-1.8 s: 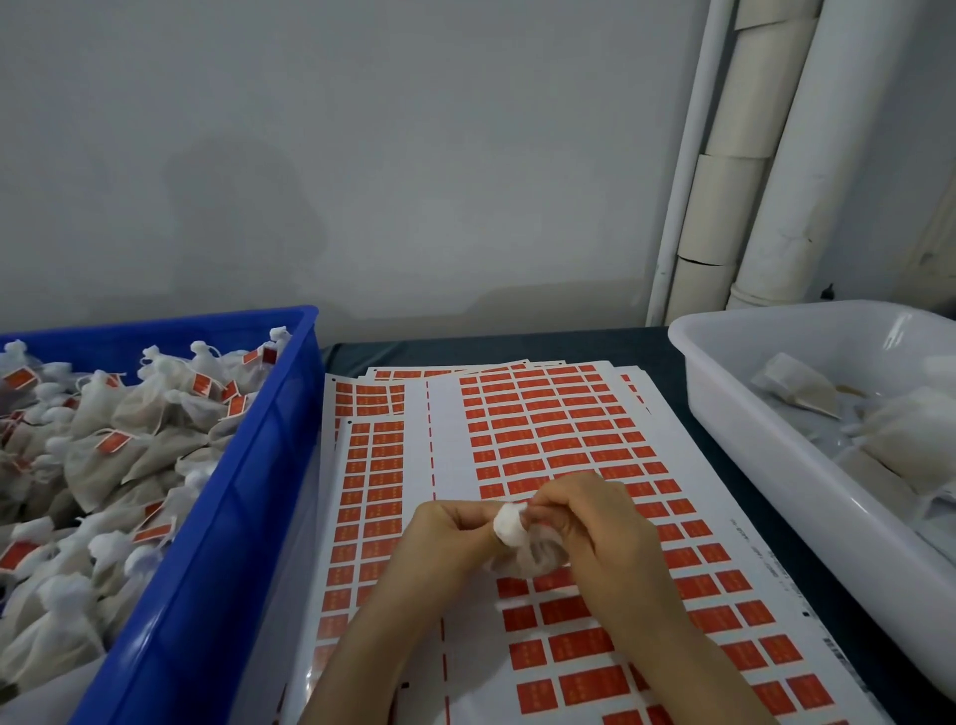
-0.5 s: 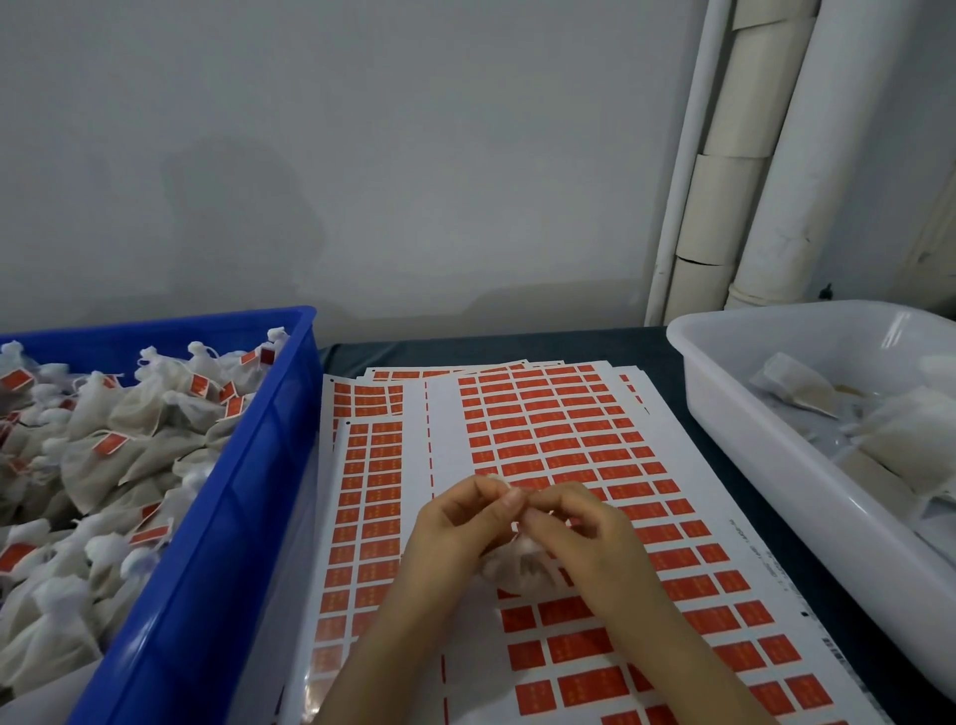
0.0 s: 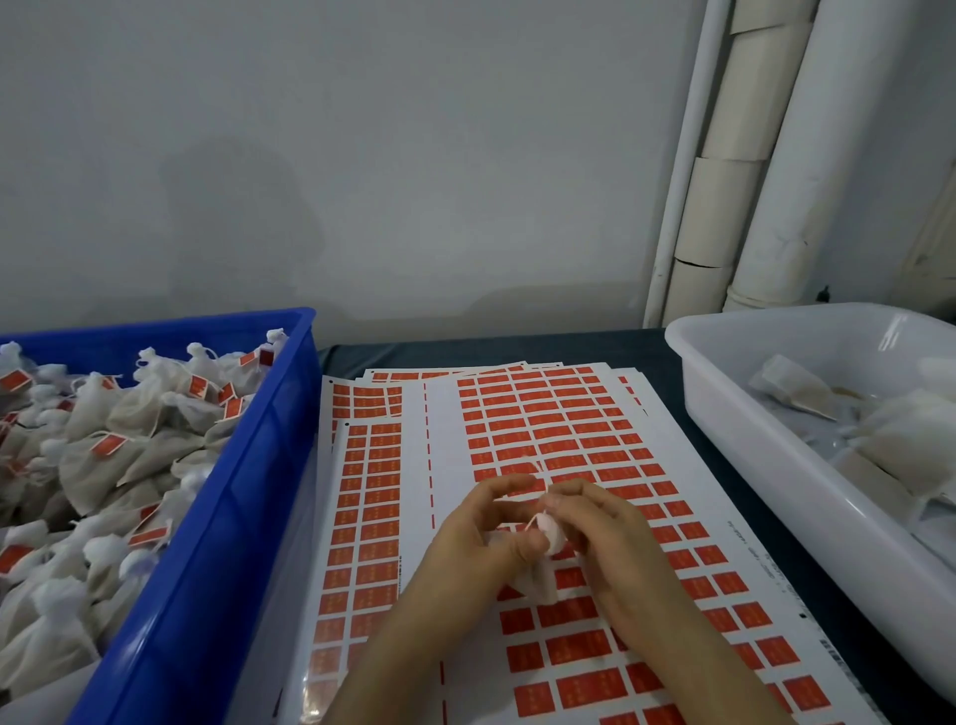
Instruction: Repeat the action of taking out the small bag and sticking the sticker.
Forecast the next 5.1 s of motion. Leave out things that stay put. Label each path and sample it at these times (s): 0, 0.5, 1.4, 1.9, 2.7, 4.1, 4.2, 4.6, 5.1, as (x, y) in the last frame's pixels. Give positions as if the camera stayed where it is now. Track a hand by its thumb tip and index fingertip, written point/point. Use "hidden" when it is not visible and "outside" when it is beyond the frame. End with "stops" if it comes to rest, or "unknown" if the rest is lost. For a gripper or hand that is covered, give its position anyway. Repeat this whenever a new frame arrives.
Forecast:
small white drawstring bag: (541, 561) (549, 568) (517, 612) (494, 577) (499, 583) (500, 591) (500, 592) (500, 591) (384, 613)
sheet of red stickers: (595, 525) (595, 525) (595, 525) (595, 525) (585, 542) (579, 541) (582, 539) stops
red sticker label: (557, 694) (557, 694) (557, 694) (557, 694) hidden hidden hidden (536, 711) (540, 660)
left hand: (552, 517)/(541, 473) (587, 565)/(590, 524) (535, 509)/(554, 513) (501, 485)/(516, 507) (506, 485)/(517, 512) (516, 500)/(521, 523) (516, 501)/(520, 523) (515, 500)/(522, 522) (411, 458)/(421, 492)
right hand: (539, 490)/(528, 494) (601, 459)/(590, 472) (556, 489)/(537, 476) (562, 552)/(559, 543) (492, 711)/(493, 632) (503, 665)/outside (484, 696)/(495, 695) (488, 714)/(512, 606) outside/(519, 610)

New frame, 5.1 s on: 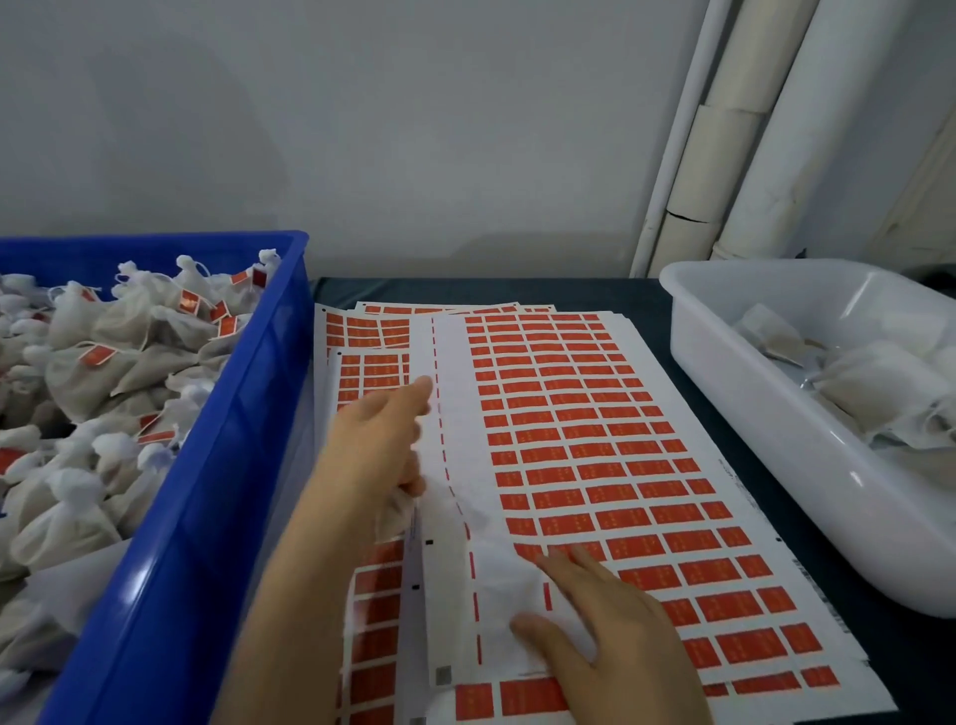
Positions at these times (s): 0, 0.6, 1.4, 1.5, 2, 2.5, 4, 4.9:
sheet of red stickers: (583, 459) (587, 458) (576, 457) (573, 457) (561, 455) (558, 460) (555, 464) (536, 465)
red sticker label: (538, 553) (542, 551) (555, 551) (555, 548) (563, 547) (561, 559) (563, 565) (611, 538)
left hand: (421, 373)/(429, 407) (492, 554)/(469, 560) (484, 575)/(455, 526) (485, 573)/(454, 527) (493, 576)/(475, 524) (488, 570)/(457, 533) (484, 584)/(459, 544) (336, 489)/(380, 516)
right hand: (498, 604)/(517, 515) (492, 623)/(549, 507) (551, 556)/(538, 571) (561, 551)/(544, 562) (529, 616)/(538, 566) (549, 549)/(543, 555) (546, 607)/(548, 579) (640, 519)/(622, 547)

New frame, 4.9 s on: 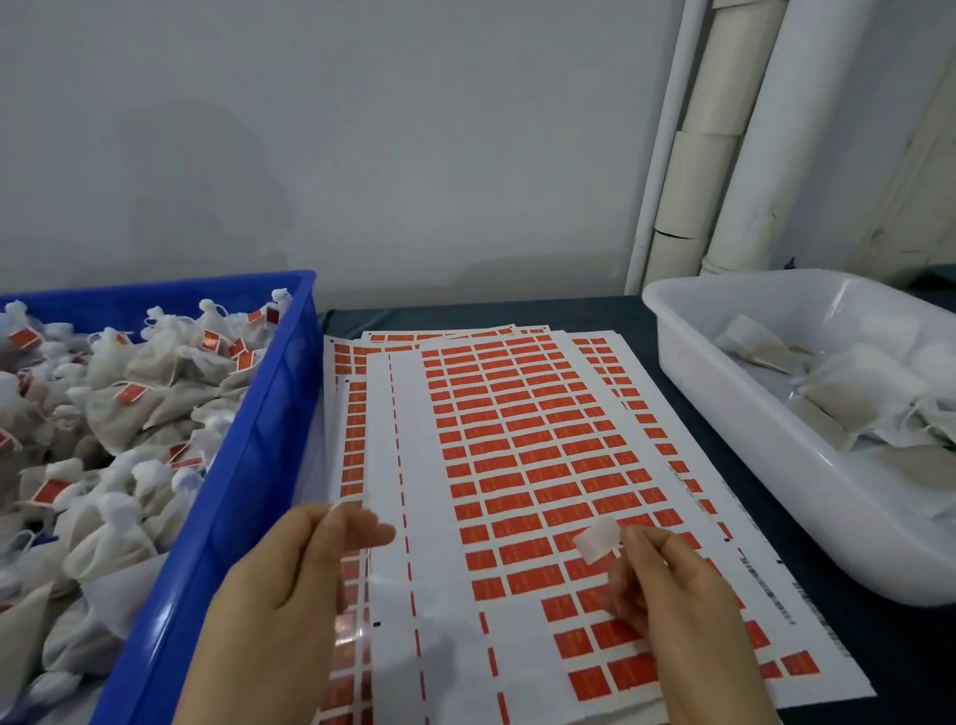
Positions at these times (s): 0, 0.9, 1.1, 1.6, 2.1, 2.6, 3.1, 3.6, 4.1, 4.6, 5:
small white drawstring bag: hidden (495, 493) (502, 512) (526, 541) (530, 541) (530, 541) (528, 532) (531, 532) (529, 529) (515, 507) (513, 506)
red sticker label: (597, 540) (530, 385) (545, 385) (547, 395) (585, 382) (564, 401) (534, 414) (530, 426) stops
left hand: (343, 500)/(382, 523) (513, 397)/(540, 409) (528, 414)/(557, 428) (538, 425)/(556, 427) (538, 432)/(542, 423) (527, 427)/(538, 413) (518, 412)/(535, 415) (520, 424)/(537, 420) (517, 412)/(540, 413) (511, 408)/(501, 397) (515, 415)/(524, 416)
right hand: (623, 521)/(609, 548) (527, 409)/(512, 403) (533, 408)/(534, 385) (539, 409)/(533, 410) (591, 384)/(603, 387) (577, 403)/(559, 383) (553, 412)/(542, 395) (536, 423)/(534, 410) (533, 417)/(542, 412) (541, 415)/(541, 409) (533, 422)/(537, 412)

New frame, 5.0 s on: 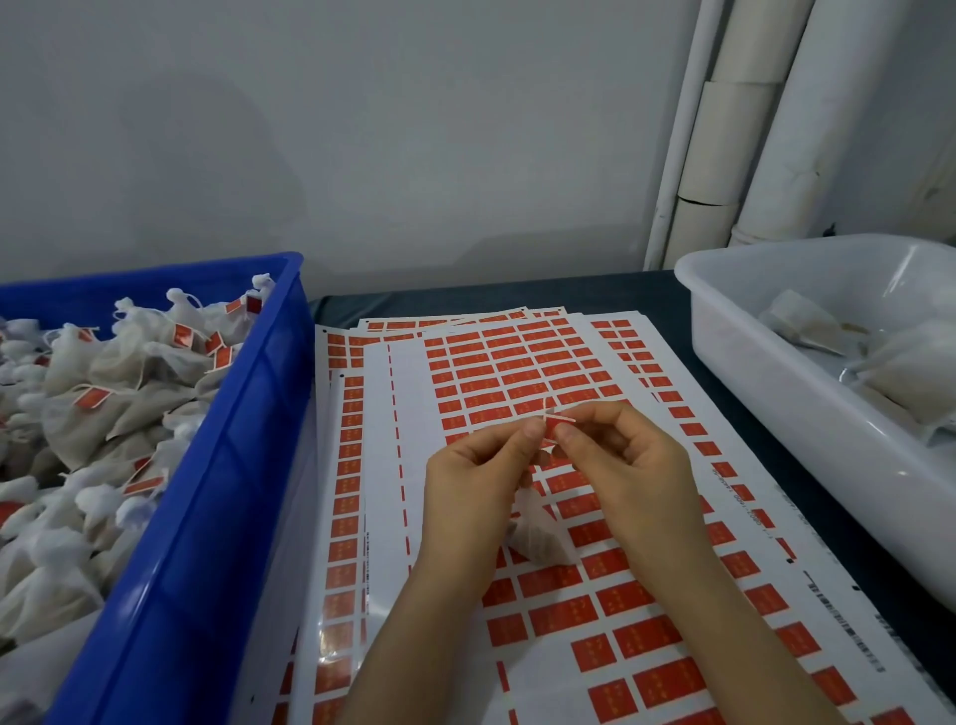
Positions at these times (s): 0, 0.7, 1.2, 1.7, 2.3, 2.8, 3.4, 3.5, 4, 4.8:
small white drawstring bag: (535, 531) (537, 535) (537, 538) (538, 541) (545, 542) (537, 538) (530, 452) (514, 454) (382, 373) hidden
red sticker label: (551, 426) (551, 429) (554, 424) (549, 429) (551, 441) (526, 417) (468, 420) (457, 421) (400, 424) hidden
left hand: (535, 420)/(545, 419) (542, 422)/(546, 424) (534, 418)/(544, 418) (538, 418)/(549, 416) (542, 423)/(556, 425) (503, 402)/(513, 405) (409, 409)/(415, 402) (491, 425)/(489, 414) (366, 344)/(370, 342) (490, 507)/(441, 460)
right hand: (558, 427)/(562, 415) (556, 426)/(559, 420) (577, 413)/(572, 408) (560, 430)/(556, 426) (561, 422)/(556, 438) (516, 451)/(512, 451) (536, 437)/(529, 417) (533, 442)/(529, 423) (569, 426)/(546, 425) (565, 424)/(536, 459)

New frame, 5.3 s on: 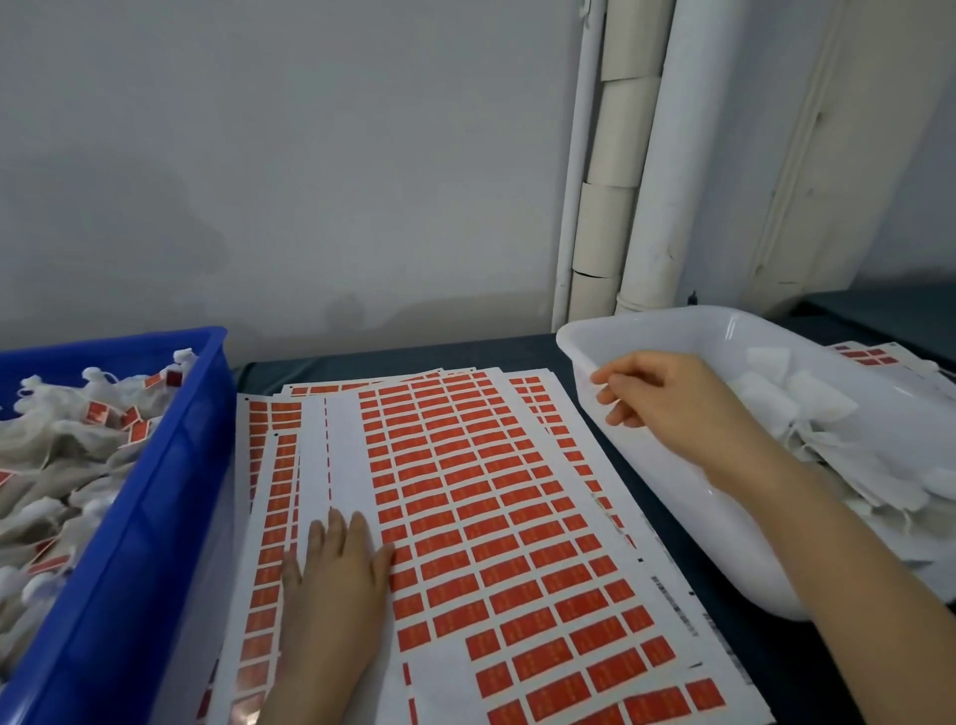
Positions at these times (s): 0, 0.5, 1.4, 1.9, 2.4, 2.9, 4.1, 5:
small white drawstring bag: (655, 371) (653, 364) (632, 335) (454, 427) (414, 464) (428, 459) (401, 514) (391, 477)
left hand: (397, 535)/(357, 495) (407, 535)/(356, 501) (404, 526)/(360, 497) (428, 438)/(428, 416) (423, 479)/(424, 454) (447, 464)/(398, 414) (419, 470)/(414, 478) (390, 461)/(411, 458)
right hand: (605, 370)/(588, 376) (625, 395)/(631, 366) (644, 310)/(648, 291) (463, 383)/(465, 379) (412, 464)/(440, 448) (447, 448)/(441, 443) (436, 467)/(432, 468) (420, 477)/(407, 491)

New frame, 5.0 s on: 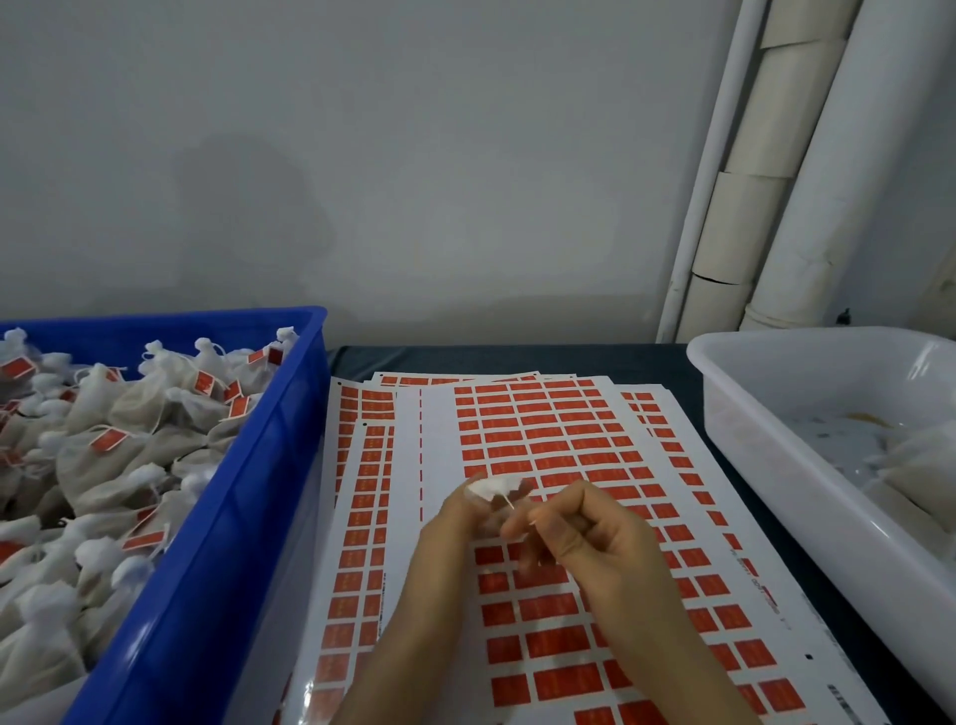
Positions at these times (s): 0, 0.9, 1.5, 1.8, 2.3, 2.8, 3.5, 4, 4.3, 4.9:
small white drawstring bag: (494, 501) (498, 527) (491, 528) (497, 540) (536, 573) (519, 534) (513, 564) (524, 571) (529, 576) (535, 571)
left hand: (490, 478)/(512, 477) (476, 512)/(467, 508) (487, 507)/(499, 506) (502, 489)/(526, 494) (527, 520)/(543, 541) (516, 501)/(537, 510) (502, 485)/(515, 487) (534, 503)/(544, 509) (515, 490)/(554, 511) (507, 485)/(530, 486)
right hand: (536, 511)/(517, 524) (498, 547)/(501, 551) (507, 540)/(504, 532) (508, 530)/(506, 536) (549, 504)/(538, 507) (499, 537)/(495, 496) (542, 518)/(532, 527) (540, 514)/(527, 527) (567, 500)/(541, 510) (618, 476)/(621, 485)

